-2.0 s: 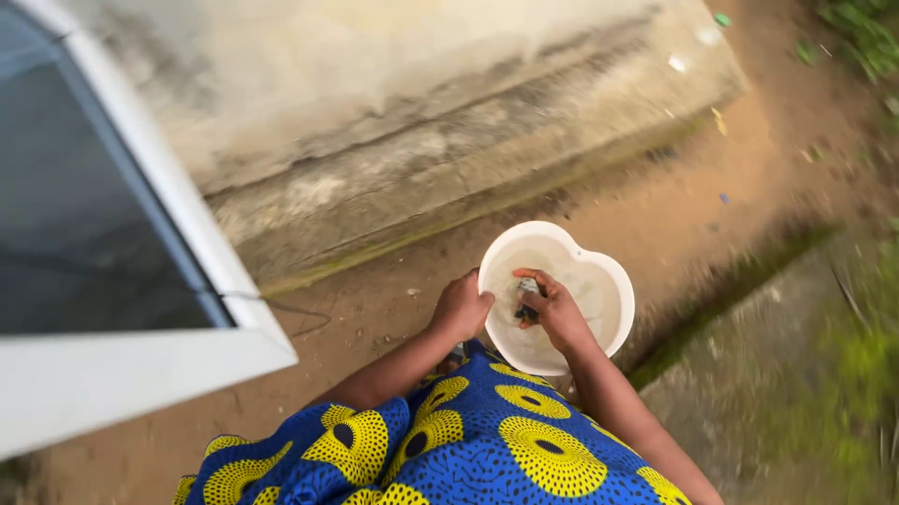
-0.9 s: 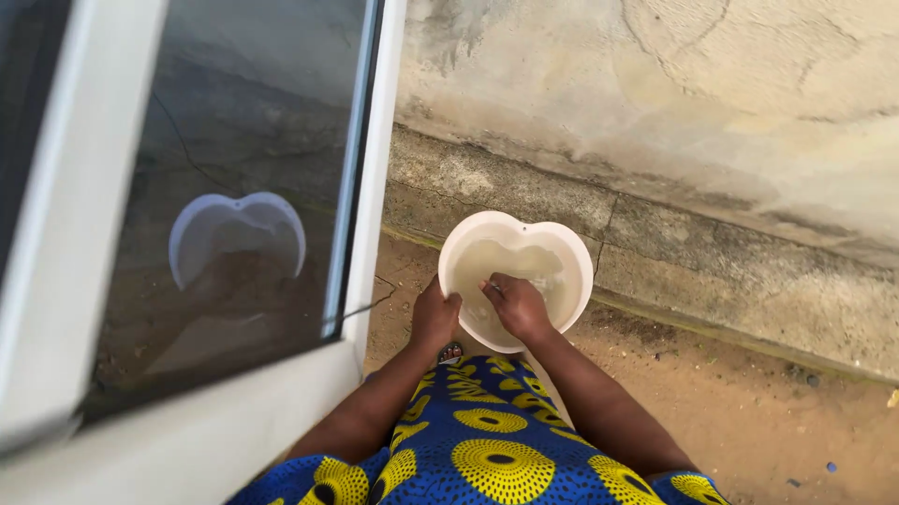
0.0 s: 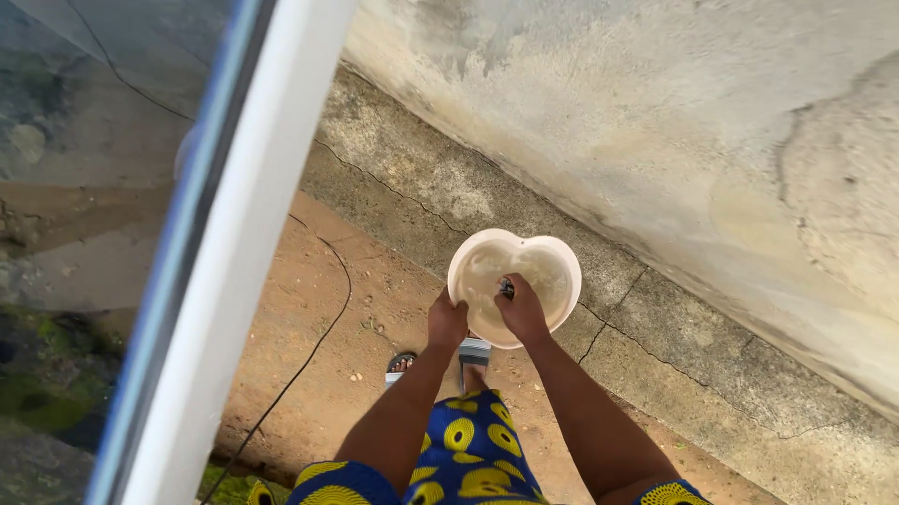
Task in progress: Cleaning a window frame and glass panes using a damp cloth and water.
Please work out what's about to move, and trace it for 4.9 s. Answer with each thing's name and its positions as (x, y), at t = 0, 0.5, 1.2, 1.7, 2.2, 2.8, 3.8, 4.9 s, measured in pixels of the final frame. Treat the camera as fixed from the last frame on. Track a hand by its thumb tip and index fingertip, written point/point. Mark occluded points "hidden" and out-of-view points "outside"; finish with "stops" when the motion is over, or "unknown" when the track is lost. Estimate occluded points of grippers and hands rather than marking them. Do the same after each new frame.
white heart-shaped plastic basin: (514, 286) (509, 269) (513, 264) (515, 258) (504, 262) stops
dark and yellow patterned cloth: (506, 288) (512, 280) (512, 274) (514, 267) (507, 291) (555, 357) (524, 299) hidden
left hand: (463, 302)/(462, 285) (462, 287)/(460, 269) (468, 282)/(467, 267) (471, 274)/(466, 262) (500, 285)/(504, 276) (557, 371)/(559, 339) (474, 295)/(474, 282) unknown
right hand: (496, 295)/(502, 281) (505, 288)/(509, 269) (502, 272)/(505, 280) (505, 261)/(506, 277) (513, 270)/(502, 258) (580, 344)/(565, 318) (574, 302)/(540, 279) unknown

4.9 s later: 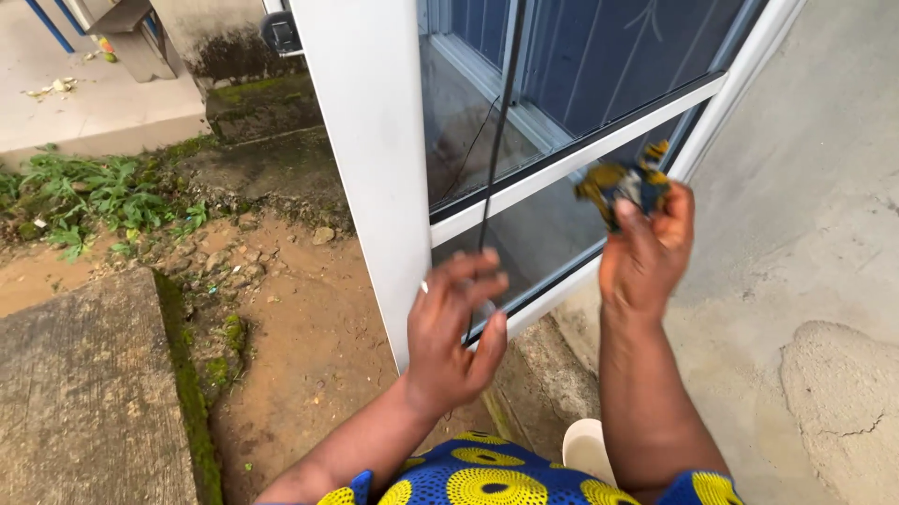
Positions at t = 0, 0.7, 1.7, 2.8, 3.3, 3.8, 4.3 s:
dark and yellow patterned cloth: (622, 187) (644, 123) (572, 136) (537, 113) (522, 103) (524, 104) (535, 113)
white-framed glass window sash: (541, 126) (546, 107) (540, 84) (529, 66) (508, 58) (520, 37) (518, 35)
left hand: (502, 315)/(503, 283) (409, 229)/(343, 198) (379, 199)/(336, 177) (331, 128)/(322, 134) (317, 113)/(314, 122) (323, 105)/(323, 114) (325, 99)/(322, 112)
right hand: (624, 198)/(650, 181) (621, 140)/(629, 113) (572, 156)/(572, 127) (531, 131)/(532, 106) (520, 120)/(518, 94) (521, 123)/(521, 97) (540, 128)/(533, 107)

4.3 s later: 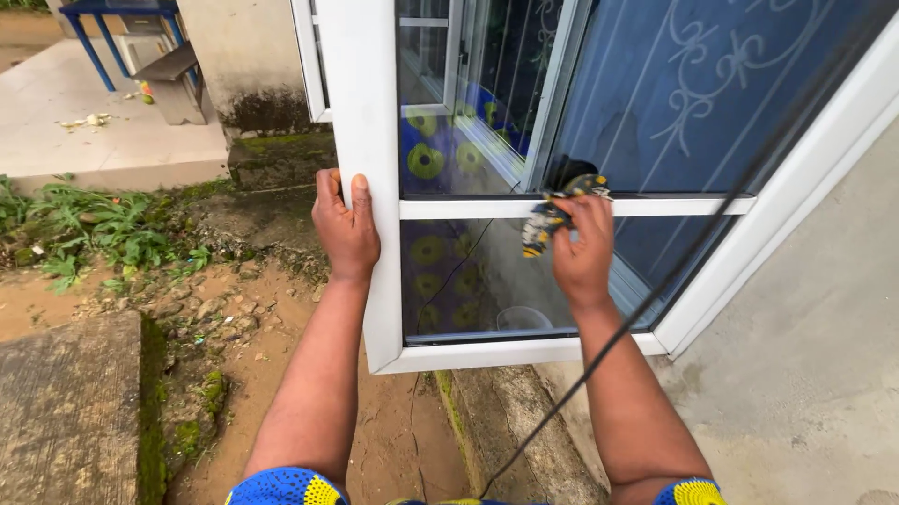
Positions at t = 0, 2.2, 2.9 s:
dark and yellow patterned cloth: (562, 210) (509, 315) (665, 203)
white-framed glass window sash: (555, 140) hidden (468, 132)
right hand: (565, 225)/(560, 205) (521, 337)/(538, 324) (683, 210)/(692, 197)

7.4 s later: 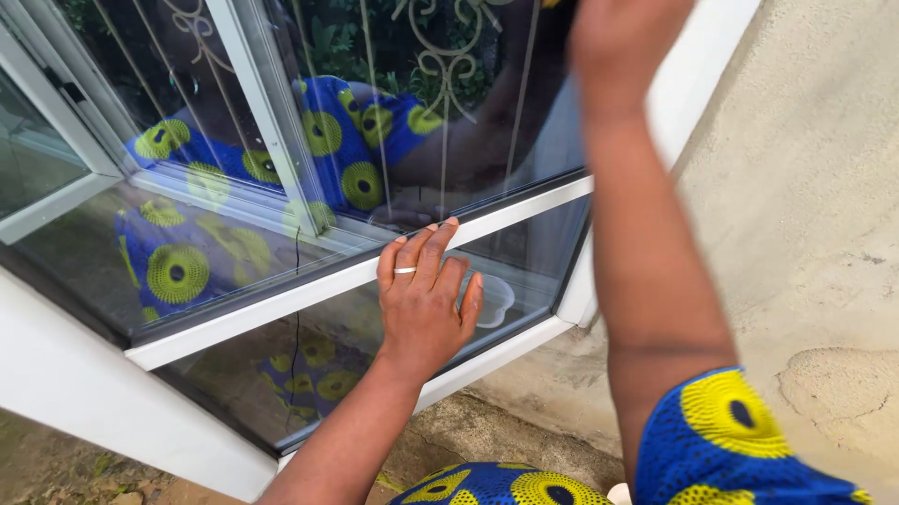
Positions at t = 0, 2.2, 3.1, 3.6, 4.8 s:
white-framed glass window sash: (351, 210) (283, 176) (284, 125) (273, 129) (285, 156)
left hand: (476, 277)/(462, 264) outside outside/(7, 333) (0, 275)/(38, 305) (26, 273)/(59, 294)

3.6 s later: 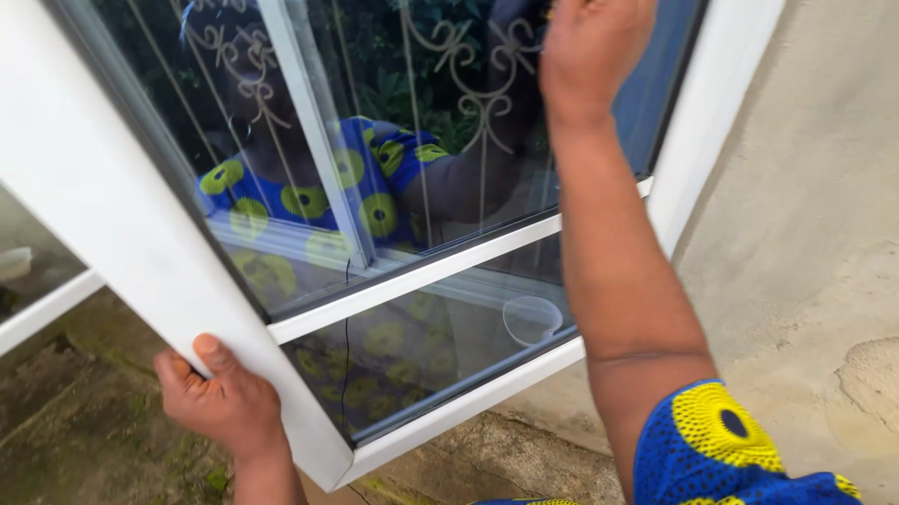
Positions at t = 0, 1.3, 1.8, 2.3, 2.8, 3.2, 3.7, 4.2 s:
dark and yellow patterned cloth: hidden hidden (220, 185) (398, 216) (511, 236) (352, 292) (513, 243) (685, 218)
white-framed glass window sash: (407, 196) (417, 222) (418, 232) (416, 252) (421, 257) (430, 252) (451, 246) (466, 248)
left hand: (205, 338)/(216, 363) (224, 336)/(234, 352) (222, 334)/(232, 349) (225, 333)/(235, 348) (238, 331)/(247, 346) (240, 336)/(250, 351) (258, 337)/(264, 353) (251, 360)/(255, 366)

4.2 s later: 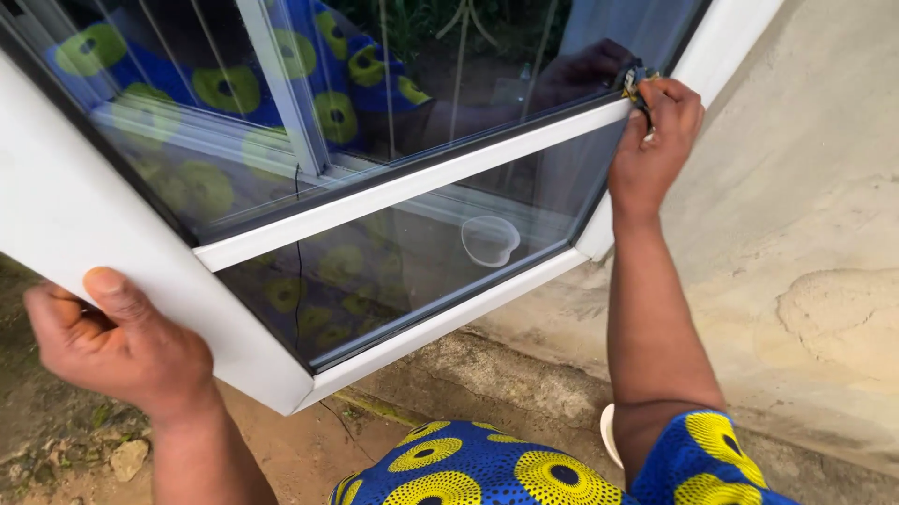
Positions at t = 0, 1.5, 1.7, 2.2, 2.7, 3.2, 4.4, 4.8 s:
dark and yellow patterned cloth: (639, 93) (570, 323) (574, 311) (586, 308) (580, 315) (695, 146) (674, 116) (732, 72)
white-framed glass window sash: (386, 133) (459, 165) (459, 165) (459, 165) (459, 165) (465, 178) (446, 164) (467, 168)
left hand: (106, 298)/(124, 301) (554, 318)/(551, 314) (554, 333)/(544, 323) (548, 322)/(539, 328) (584, 307)/(587, 301) (623, 238)/(632, 197) (612, 233)/(597, 211) (593, 236)/(577, 205)
right hand: (642, 112)/(643, 90) (623, 298)/(614, 290) (618, 300)/(611, 293) (644, 282)/(638, 272) (583, 319)/(584, 295) (716, 143)/(735, 138) (665, 150)/(663, 134) (713, 91)/(729, 71)

